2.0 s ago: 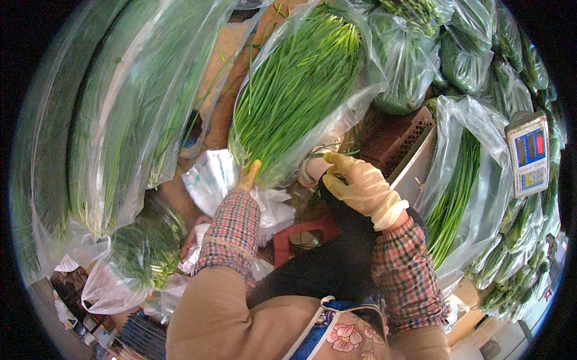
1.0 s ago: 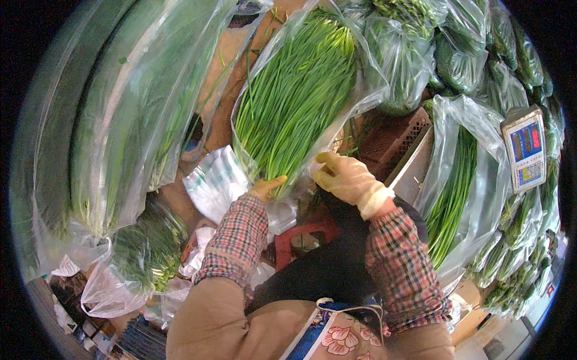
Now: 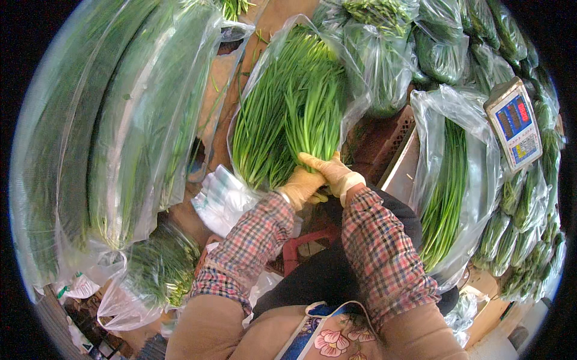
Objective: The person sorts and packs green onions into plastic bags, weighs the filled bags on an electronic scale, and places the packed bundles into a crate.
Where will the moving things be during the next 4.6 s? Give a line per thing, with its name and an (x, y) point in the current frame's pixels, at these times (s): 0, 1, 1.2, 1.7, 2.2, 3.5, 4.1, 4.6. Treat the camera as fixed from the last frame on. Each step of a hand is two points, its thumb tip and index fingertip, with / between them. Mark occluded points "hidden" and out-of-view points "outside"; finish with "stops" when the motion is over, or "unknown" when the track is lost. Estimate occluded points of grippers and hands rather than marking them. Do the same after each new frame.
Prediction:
clear plastic bag of green onions: (453, 184) (453, 184) (453, 184) (453, 184) (453, 184) (447, 185) (461, 175) (461, 175)
large bunch of green onions: (316, 117) (322, 104) (282, 107) (361, 193) (391, 153) (455, 188) (468, 206) (468, 206)
left hand: (331, 176)/(325, 175) (280, 143)/(307, 137) (312, 150)/(351, 136) (438, 184)/(448, 172) (401, 163)/(402, 153) (454, 100)/(463, 62) (326, 101)/(316, 76) (269, 164)/(264, 154)
right hand: (304, 155)/(317, 154) (323, 188)/(360, 136) (350, 216)/(403, 165) (428, 253)/(480, 220) (417, 232)/(449, 201) (463, 251)/(482, 235) (419, 276)/(433, 264) (407, 259)/(419, 242)

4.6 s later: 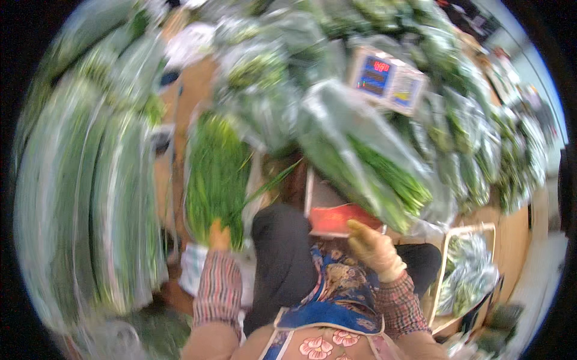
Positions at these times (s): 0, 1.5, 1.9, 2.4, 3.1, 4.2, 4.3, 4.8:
clear plastic bag of green onions: (365, 162) (365, 162) (365, 162) (365, 162) (365, 162) (373, 169) (376, 171) (422, 191)
small bunch of green onions: (273, 183) (239, 189) (272, 140) (279, 139) (187, 170) (393, 179) hidden hidden
left hand: (227, 228)/(221, 222) (211, 191)/(194, 182) (256, 238)/(245, 237) (224, 225)/(234, 228) (267, 218)/(264, 196) (294, 90)/(278, 77) (303, 85)/(277, 70) (369, 88)/(368, 87)
right hand: (354, 241)/(356, 223) (275, 198)/(276, 198) (282, 164)/(276, 164) (303, 170)/(295, 166) (241, 226)/(254, 178) (430, 206)/(454, 186) (445, 209)/(471, 203) (491, 229)/(485, 220)

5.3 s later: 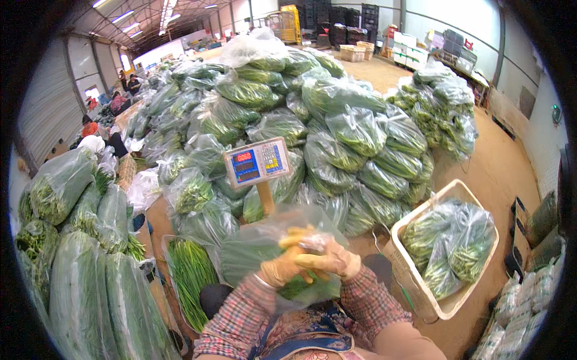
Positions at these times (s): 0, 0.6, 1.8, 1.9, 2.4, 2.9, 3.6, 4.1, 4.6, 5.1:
clear plastic bag of green onions: (279, 256) (283, 269) (302, 264) (298, 262) (329, 251) (446, 217) (443, 240) stops
empty clear plastic bag: hidden hidden hidden hidden hidden hidden hidden (231, 351) (225, 357) (191, 356)
left hand: (320, 257)/(326, 243) (293, 260)/(290, 260) (320, 239)/(329, 239) (293, 235)/(304, 234) (219, 247)/(223, 242) (224, 257)/(227, 253) (188, 333)/(182, 331) (243, 351)/(239, 359) (239, 343)/(238, 347) outside/(209, 358)
right hand: (302, 260)/(290, 237) (330, 273)/(332, 275) (281, 299)/(278, 296) (294, 293)/(294, 287) (340, 215)/(334, 212) (435, 222)/(435, 220) (429, 243)/(436, 240) (400, 223)/(400, 209) (317, 250)/(310, 238) outside/(212, 351)

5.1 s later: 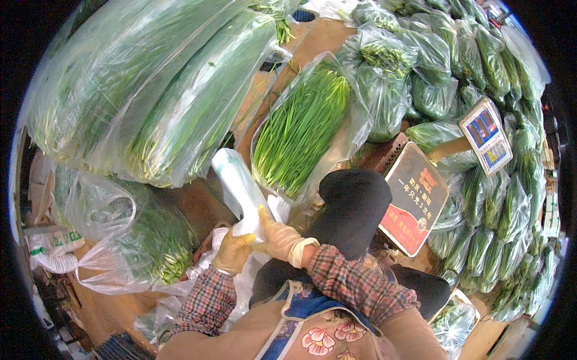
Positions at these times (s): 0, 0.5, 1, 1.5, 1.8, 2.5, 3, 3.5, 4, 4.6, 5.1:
empty clear plastic bag: (242, 198) (244, 221) (246, 216) (353, 185) (367, 183) (376, 212) (390, 231) (436, 196) (450, 212) (437, 198) (473, 197)
left hand: (252, 234)/(256, 215) (232, 242)/(233, 232) (183, 245)/(176, 240) (392, 208)/(411, 175) (375, 225)/(393, 192) (368, 237)/(382, 196) (427, 241)/(427, 238) (394, 102)/(393, 109) (473, 186)/(487, 168) (435, 141)/(452, 142) (443, 115)/(443, 113)
right hand: (254, 250)/(264, 206) (253, 241)/(261, 237) (345, 208)/(339, 200) (362, 251)/(363, 237) (386, 241)/(379, 232) (392, 242)/(383, 240) (414, 244)/(409, 245) (486, 257)/(484, 250) (484, 239)/(496, 225) (462, 244)/(466, 234) (512, 279)/(513, 269)

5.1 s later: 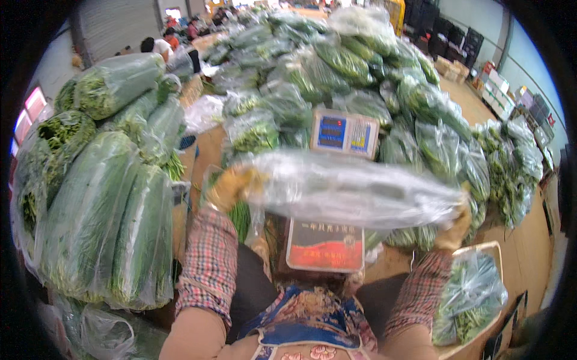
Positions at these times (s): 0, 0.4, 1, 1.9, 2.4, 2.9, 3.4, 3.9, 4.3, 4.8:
empty clear plastic bag: (347, 191) (341, 223) (314, 207) stops
bunch of green onions: hidden hidden (208, 230) (212, 245) (208, 240) (220, 225) (224, 224) (225, 222) (225, 223) (239, 215)
handful of green onions: hidden hidden hidden hidden hidden (206, 249) (208, 251) (200, 240) (217, 229) hidden
left hand: (253, 171)/(261, 166) (279, 192)/(265, 181) (212, 242)/(213, 244) (218, 269)/(197, 266) (213, 253)/(213, 254) (220, 254)/(218, 253) (212, 275)/(204, 277) (201, 256)/(204, 257) (232, 240)/(229, 239) (226, 275)/(224, 275)
right hand: (455, 202)/(453, 192) (383, 260)/(393, 250) (320, 240)/(317, 231) (252, 263)/(252, 261) (233, 256)/(237, 256) (231, 247)/(232, 248) (235, 239)/(235, 241) (238, 232)/(235, 238) (237, 234)/(239, 237) (256, 228)/(255, 231)

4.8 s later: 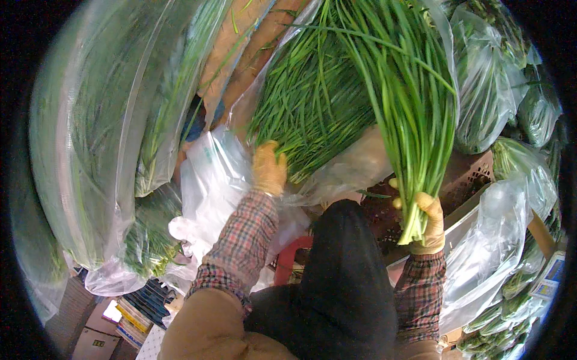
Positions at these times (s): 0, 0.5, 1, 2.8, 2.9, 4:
bunch of green onions: (410, 117) (401, 114) (402, 119) (402, 122) (404, 122) (450, 149)
handful of green onions: hidden (313, 137) (316, 139) (323, 126) (330, 122) hidden
left hand: (290, 153)/(285, 146) (295, 181)/(285, 166) (295, 175)/(287, 169) (307, 160)/(312, 159) (313, 160)/(320, 160) (441, 175)/(452, 168)
right hand: (419, 195)/(406, 170) (415, 194)/(401, 171) (414, 192)/(399, 169) (407, 196)/(393, 173) (408, 196)/(393, 173) (403, 248)/(450, 189)

